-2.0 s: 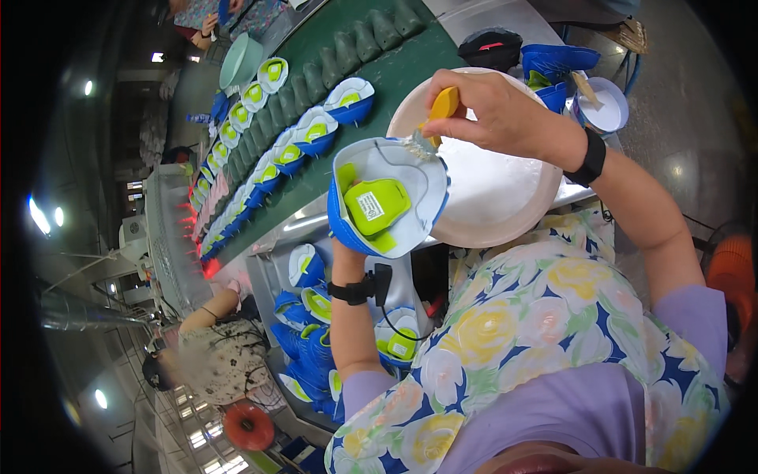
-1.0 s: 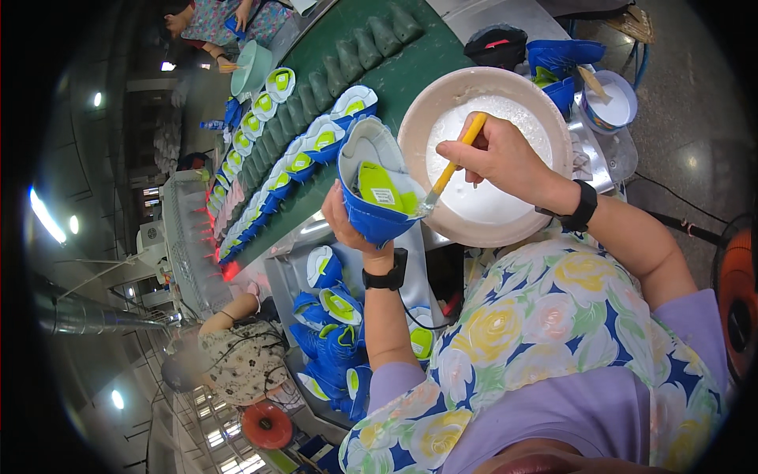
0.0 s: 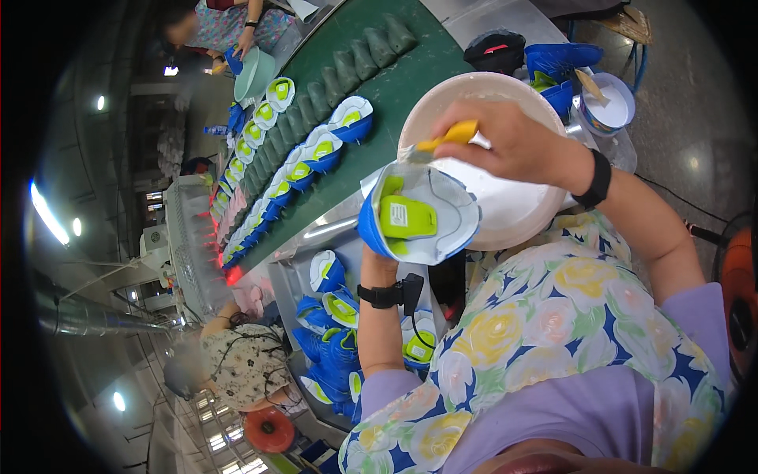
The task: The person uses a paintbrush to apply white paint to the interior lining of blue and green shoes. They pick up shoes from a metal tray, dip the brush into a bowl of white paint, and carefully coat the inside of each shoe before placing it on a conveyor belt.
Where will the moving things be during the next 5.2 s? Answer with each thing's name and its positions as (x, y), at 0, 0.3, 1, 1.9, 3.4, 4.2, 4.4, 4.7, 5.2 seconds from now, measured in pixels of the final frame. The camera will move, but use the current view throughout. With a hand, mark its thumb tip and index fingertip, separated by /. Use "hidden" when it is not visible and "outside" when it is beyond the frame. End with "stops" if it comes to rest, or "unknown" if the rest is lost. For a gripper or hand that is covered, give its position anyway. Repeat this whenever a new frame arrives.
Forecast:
yellow-handled paintbrush: (441, 141) (472, 157) (507, 141) (512, 147) (446, 115) (460, 126) (448, 179) (461, 149) (469, 153)
blue and green shoe upper: (417, 213) (406, 210) (361, 125) stops
blue and green shoe upper: (327, 271) (327, 271) (327, 271) (331, 263) (396, 198) (401, 183) (435, 212) (440, 199) (432, 191)
left hand: (372, 206)/(391, 182) (362, 205)/(373, 185) (363, 138)/(360, 132) (367, 259)/(342, 261) (358, 205)/(369, 167) (369, 192)/(382, 171) (404, 190)/(438, 183) (398, 193)/(432, 179) (381, 183)/(396, 161)
right hand: (447, 159)/(447, 141) (473, 171)/(472, 156) (514, 134)/(519, 124) (517, 134)/(516, 120) (438, 122)/(448, 105) (465, 129)/(467, 115) (446, 202)/(440, 184) (457, 162)/(460, 146) (473, 172)/(470, 153)

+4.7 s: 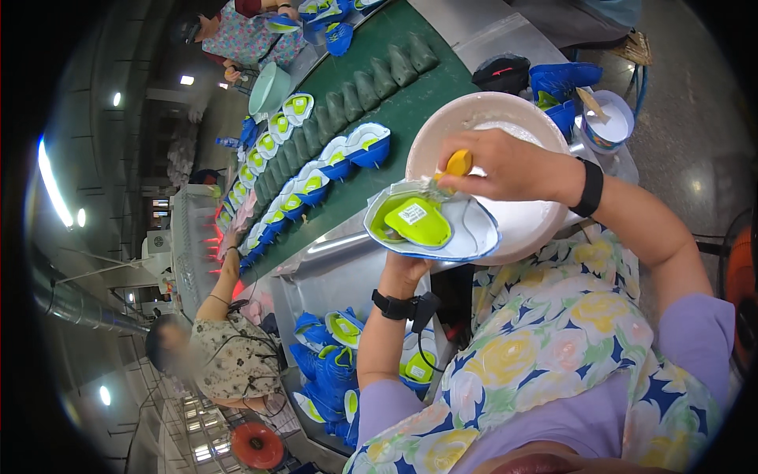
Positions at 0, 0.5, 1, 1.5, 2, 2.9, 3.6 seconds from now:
yellow-handled paintbrush: (450, 173) (458, 177) (477, 132) (537, 172) (535, 165) (492, 165) (503, 158)
blue and green shoe upper: (430, 223) (422, 215) (410, 189) (385, 130) (379, 134) stops
blue and green shoe upper: hidden hidden hidden hidden hidden (392, 258) (404, 248)
left hand: (392, 217)/(427, 205) (377, 207)/(392, 186) (375, 188)/(387, 168) (392, 141)/(383, 130) (329, 283)/(307, 287) (395, 283)/(377, 264) (392, 253)/(385, 234)
right hand: (446, 186)/(450, 170) (461, 196)/(459, 177) (467, 122)/(485, 122) (538, 159)/(543, 156) (534, 150)/(538, 150) (487, 169)/(497, 162) (503, 165)/(503, 154)

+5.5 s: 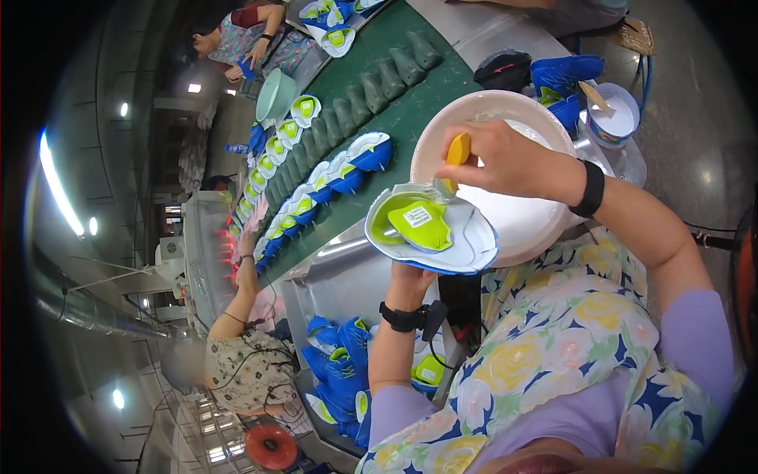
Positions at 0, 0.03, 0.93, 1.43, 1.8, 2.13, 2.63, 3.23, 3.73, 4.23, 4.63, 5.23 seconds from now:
yellow-handled paintbrush: (454, 165) (457, 162) (512, 171) (531, 176) (532, 179) (534, 179) (534, 175) (535, 168) (516, 167) (498, 202) (474, 141) (491, 142)
blue and green shoe upper: (370, 152) (370, 152) (367, 151) (365, 151) (362, 147) (353, 153) stops
blue and green shoe upper: (429, 229) (429, 229) (381, 154) (411, 126) (411, 126) (411, 126) (394, 126) (384, 133) stops
blue and green shoe upper: hidden hidden hidden hidden hidden hidden hidden (377, 327) (400, 254) (369, 254) (431, 219) (439, 185)
left hand: (397, 227)/(427, 209) (394, 228)/(423, 209) (376, 172)/(376, 164) (397, 156)/(382, 157) (370, 155)/(364, 168) (407, 136)/(398, 153) (395, 136)/(390, 146) (380, 322)/(359, 317) (404, 245)/(395, 227) (356, 258)/(353, 247) (401, 210)/(404, 194) (396, 207)/(390, 186)
right hand: (446, 178)/(453, 161) (451, 174)/(459, 159) (519, 177)/(520, 165) (538, 182)/(538, 168) (538, 183)/(537, 171) (540, 183)/(539, 170) (541, 173)/(540, 164) (541, 164)/(539, 158) (514, 162)/(518, 154) (502, 216)/(501, 205) (476, 146)/(475, 129) (484, 132)/(499, 134)

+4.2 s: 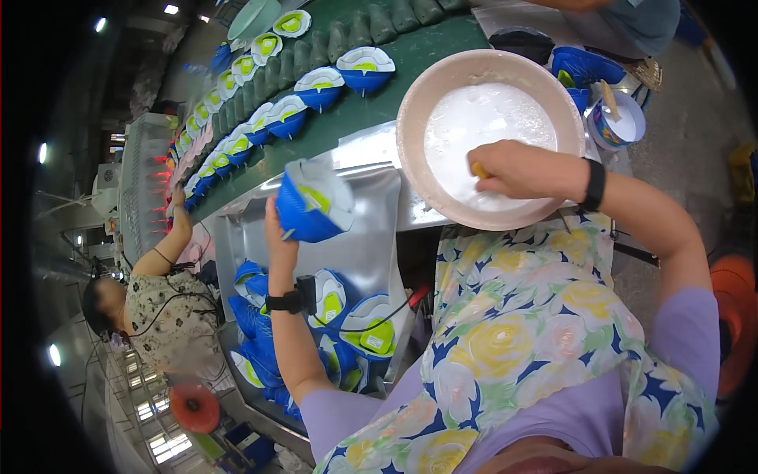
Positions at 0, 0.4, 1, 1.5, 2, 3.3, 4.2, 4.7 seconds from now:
yellow-handled paintbrush: (480, 172) (489, 87) (500, 100) (507, 108) (485, 97) (538, 140) (540, 140) (545, 125)
blue and green shoe upper: (314, 201) (403, 170) (436, 121) (427, 124) (462, 151) (399, 65) (386, 62) (386, 62)
blue and green shoe upper: hidden hidden hidden hidden hidden hidden (282, 190) (400, 167)
left hand: (294, 207)/(293, 193) (360, 157)/(366, 140) (358, 149)/(357, 123) (362, 138)/(362, 118) (400, 151)/(436, 151) (391, 92)/(377, 81) (294, 203)/(296, 198) (358, 226)/(360, 222)
right hand: (481, 189)/(482, 176) (492, 92)/(493, 75) (498, 85)/(508, 95) (509, 103)/(509, 98) (476, 110)/(483, 94) (548, 147)/(550, 134) (548, 139)/(547, 132) (550, 116)/(550, 104)

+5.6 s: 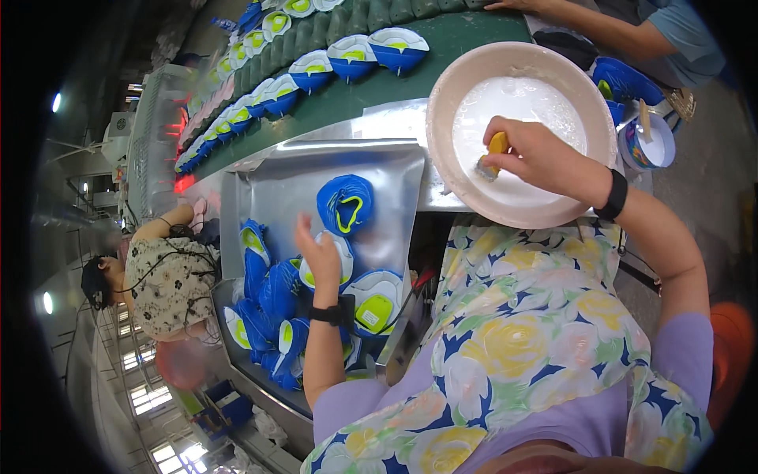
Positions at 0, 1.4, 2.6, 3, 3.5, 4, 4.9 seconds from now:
yellow-handled paintbrush: (494, 155) (555, 82) (553, 98) (568, 83) (563, 107) (574, 157) (574, 151)
blue and green shoe upper: (346, 204) (439, 102) (480, 141) (473, 120) (492, 112) (417, 44) (420, 39)
blue and green shoe upper: (332, 261) hidden hidden hidden hidden hidden (325, 233)
left hand: (325, 235)/(304, 213) (427, 124)/(395, 78) (423, 117)/(458, 117) (397, 102)/(423, 92) (418, 93)/(436, 84) (407, 64)/(400, 51) (310, 224)/(303, 211)
right hand: (489, 163)/(494, 146) (552, 70)/(568, 72) (543, 108)/(548, 89) (565, 100)/(570, 82) (565, 118)/(567, 101) (586, 158)/(590, 148) (588, 145)/(589, 134)

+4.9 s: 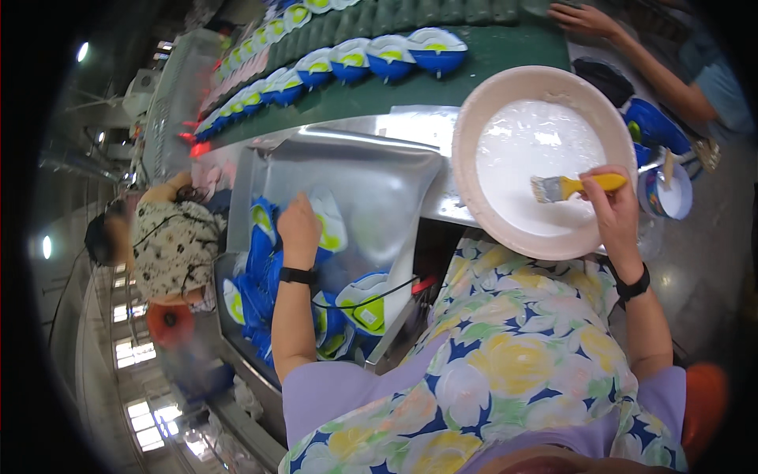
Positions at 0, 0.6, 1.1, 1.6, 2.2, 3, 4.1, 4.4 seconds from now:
yellow-handled paintbrush: (574, 186) (532, 176) (583, 124) (585, 130) (597, 145) (581, 139) (587, 189) (580, 187)
blue and green shoe upper: (322, 225) (405, 206) (414, 165) (461, 118) (465, 159) (489, 175) (464, 59) (464, 59)
left hand: (310, 213)/(305, 200) (387, 219)/(414, 205) (378, 143)/(392, 129) (438, 136)/(437, 102) (434, 126)/(461, 130) (450, 127)/(471, 118) (375, 180)/(372, 157) (377, 296)/(371, 276)
right hand: (590, 183)/(593, 172) (534, 182)/(540, 167) (588, 129)/(594, 110) (586, 119)/(600, 123) (596, 161)/(604, 140) (579, 161)/(587, 142) (605, 196)/(607, 185) (598, 188)/(599, 176)

